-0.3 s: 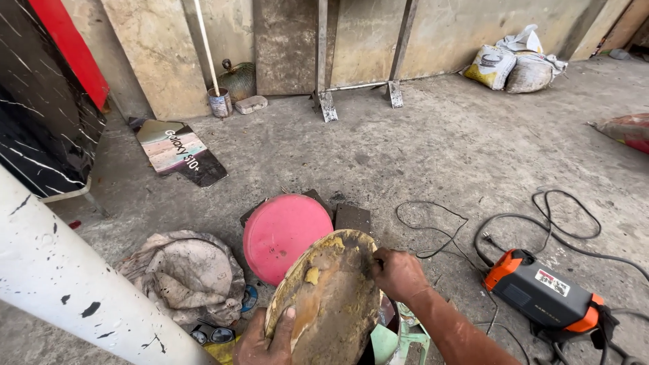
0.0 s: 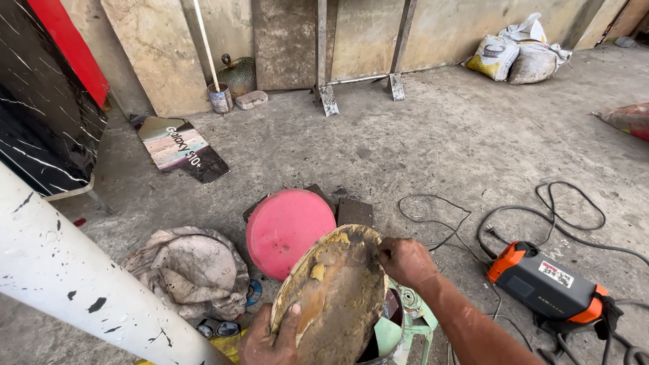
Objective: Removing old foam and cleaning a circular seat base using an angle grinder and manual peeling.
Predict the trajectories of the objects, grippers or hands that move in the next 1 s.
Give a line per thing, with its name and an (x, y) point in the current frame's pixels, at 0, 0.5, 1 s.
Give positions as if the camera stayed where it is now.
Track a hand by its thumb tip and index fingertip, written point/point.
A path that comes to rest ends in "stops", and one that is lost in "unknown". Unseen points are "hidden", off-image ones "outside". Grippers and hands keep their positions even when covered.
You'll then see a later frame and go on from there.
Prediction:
left hand: (296, 306)/(285, 309) (299, 305)/(280, 327) (300, 307)/(285, 313)
right hand: (384, 251)/(380, 259) (386, 252)/(383, 246) (391, 238)/(386, 233)

